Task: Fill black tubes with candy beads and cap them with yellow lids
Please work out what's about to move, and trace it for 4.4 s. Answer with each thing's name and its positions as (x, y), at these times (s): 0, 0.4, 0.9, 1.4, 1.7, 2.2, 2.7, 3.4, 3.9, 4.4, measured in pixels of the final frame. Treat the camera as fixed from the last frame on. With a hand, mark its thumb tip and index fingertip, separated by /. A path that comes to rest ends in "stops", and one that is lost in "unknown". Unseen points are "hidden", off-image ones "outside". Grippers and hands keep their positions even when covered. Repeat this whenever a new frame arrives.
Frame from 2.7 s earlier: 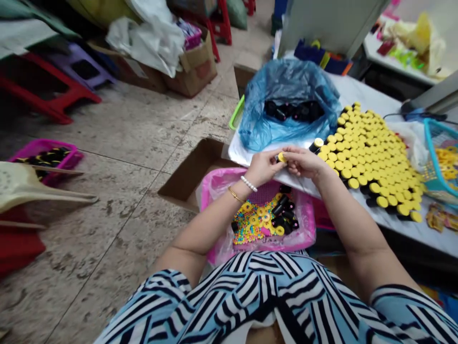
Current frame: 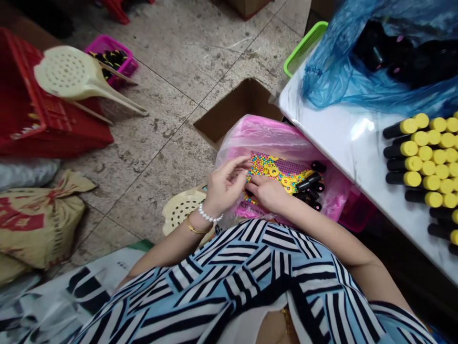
black tube: hidden (262, 193) (283, 181) (278, 185) (278, 183) (268, 181) (262, 175) (260, 179) (267, 179) (321, 140)
left hand: (247, 172)/(251, 156) (237, 167)/(245, 160) (271, 188)/(279, 173) (264, 184)/(268, 171) (272, 192)/(277, 176) (269, 190)/(273, 175) (264, 180)/(266, 166) (265, 183)/(269, 171) (268, 186)/(273, 172) (319, 146)/(333, 134)
right hand: (252, 191)/(248, 186) (263, 197)/(254, 193) (281, 189)/(281, 176) (285, 188)/(274, 180) (277, 190)/(278, 177) (278, 162)/(275, 155) (268, 175)/(267, 171) (267, 185)/(260, 179) (268, 164)/(269, 153) (300, 175)/(302, 165)

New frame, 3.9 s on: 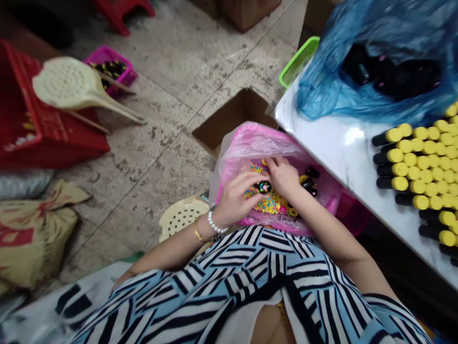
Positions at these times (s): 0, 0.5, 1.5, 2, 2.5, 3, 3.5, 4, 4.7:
black tube: (264, 187) (314, 150) (330, 145) (337, 149) (330, 147) (331, 144) (334, 141) (321, 151) (386, 209)
yellow lid: hidden (297, 183) (340, 145) (345, 145) (339, 144) (341, 143) (340, 139) (361, 166) (392, 207)
left hand: (266, 194)/(270, 181) (312, 156)/(325, 145) (330, 153)/(339, 146) (352, 134)/(345, 142) (338, 155)/(343, 147) (341, 148)/(347, 144) (340, 150)/(347, 142) (331, 157)/(329, 155) (329, 214)/(350, 192)
right hand: (265, 172)/(266, 161) (295, 183)/(297, 173) (346, 139)/(346, 139) (352, 129)/(351, 137) (347, 141)/(344, 144) (352, 138)/(344, 142) (337, 132)/(335, 134) (357, 91)/(375, 69) (376, 200)/(394, 191)

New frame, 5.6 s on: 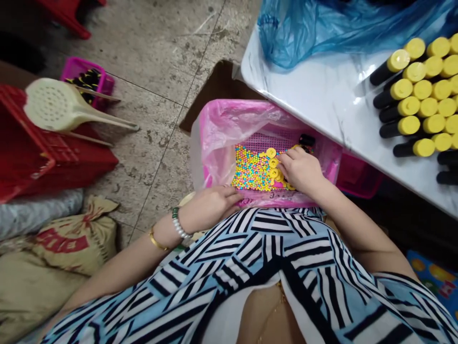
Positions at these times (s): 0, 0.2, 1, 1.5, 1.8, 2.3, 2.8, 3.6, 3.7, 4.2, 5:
black tube: hidden (290, 171) (263, 165) (260, 165) (259, 173) (265, 172) (260, 173) (262, 174) (261, 173) (255, 169) (261, 160)
left hand: (239, 203)/(245, 197) (251, 190)/(255, 180) (258, 174)/(264, 155) (250, 174)/(251, 152) (244, 171)/(246, 150) (263, 181)/(262, 158) (263, 178)/(264, 167) (260, 177)/(266, 166) (259, 176)/(266, 165) (257, 174)/(260, 160) (262, 167)/(268, 154)
right hand: (280, 163)/(282, 163) (292, 159)/(289, 158) (266, 165)/(264, 160) (260, 171)/(252, 156) (259, 175)/(260, 175) (268, 175)/(262, 167) (280, 167)/(277, 162) (261, 175)/(257, 171) (261, 174)/(258, 170) (269, 173)/(264, 172) (284, 162)/(283, 153)

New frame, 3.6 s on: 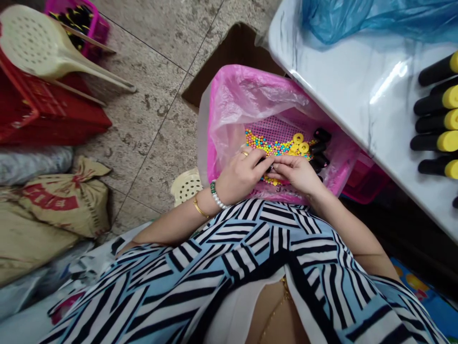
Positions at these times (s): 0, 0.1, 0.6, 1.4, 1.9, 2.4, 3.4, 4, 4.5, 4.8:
black tube: (270, 166) (269, 165) (264, 160) (275, 153) (360, 76) (352, 76) (367, 74) (366, 78) (364, 79) (362, 86)
yellow lid: hidden hidden hidden (302, 151) (419, 68) (373, 71) (377, 70) (376, 73) (376, 66) (375, 69)
left hand: (268, 170)/(275, 159) (267, 168)/(275, 158) (266, 167)/(272, 152) (274, 160)/(284, 148) (358, 93)/(369, 73) (357, 96)/(370, 77) (399, 46)/(371, 94) (384, 58)/(380, 83) (381, 86)/(373, 80) (381, 71)/(374, 90)
right hand: (269, 168)/(265, 163) (269, 167)/(266, 161) (278, 167)/(272, 164) (298, 158)/(297, 148) (443, 59)/(431, 47) (386, 60)/(387, 61) (391, 53)/(383, 64) (386, 53)/(384, 62) (378, 61)/(377, 60) (388, 44)/(375, 55)

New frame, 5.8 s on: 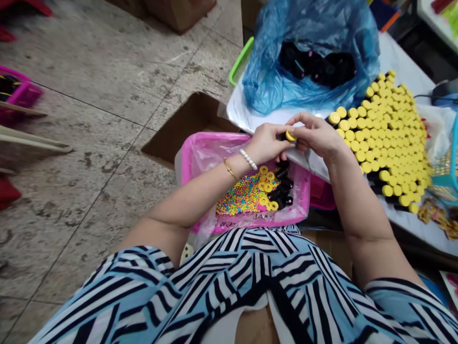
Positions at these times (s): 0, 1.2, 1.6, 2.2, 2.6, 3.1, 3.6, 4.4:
black tube: hidden hidden (272, 197) (247, 205) (248, 197) (251, 175) (283, 125) (282, 136)
yellow lid: hidden hidden hidden hidden hidden hidden (253, 188) (291, 134)
left hand: (294, 148)/(301, 141) (242, 203)/(244, 197) (253, 198)/(255, 187) (234, 186)/(236, 174) (252, 203)/(254, 189) (252, 183)/(259, 168) (284, 135)/(286, 120) (289, 146)/(292, 136)
right hand: (287, 134)/(289, 129) (325, 197)/(326, 193) (274, 197)/(271, 194) (248, 211)/(242, 201) (255, 200)/(251, 191) (262, 187)/(260, 184) (255, 189)/(253, 187) (293, 132)/(295, 130)

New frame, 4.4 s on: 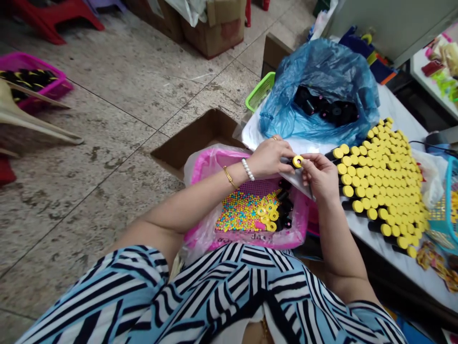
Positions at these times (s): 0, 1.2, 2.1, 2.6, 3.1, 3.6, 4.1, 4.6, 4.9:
black tube: (288, 161) (293, 167) (297, 169) (294, 166) (298, 170) (291, 169) (291, 179) (366, 230) hidden
yellow lid: (298, 161) (297, 163) (303, 163) (301, 166) (302, 167) (299, 168) (296, 176) (374, 231) hidden
left hand: (294, 171)/(298, 162) (304, 153)/(304, 164) (305, 160)/(300, 163) (299, 174)/(302, 166) (302, 162)/(303, 171) (302, 174)/(305, 173) (291, 184)/(295, 177) (253, 204)/(251, 190) (252, 205)/(250, 191)
right hand: (300, 160)/(302, 158) (300, 156)/(302, 157) (300, 161)/(300, 155) (305, 160)/(303, 161) (303, 160)/(306, 156) (306, 162)/(305, 162) (292, 180)/(299, 173) (369, 229)/(383, 230) (369, 226)/(383, 228)

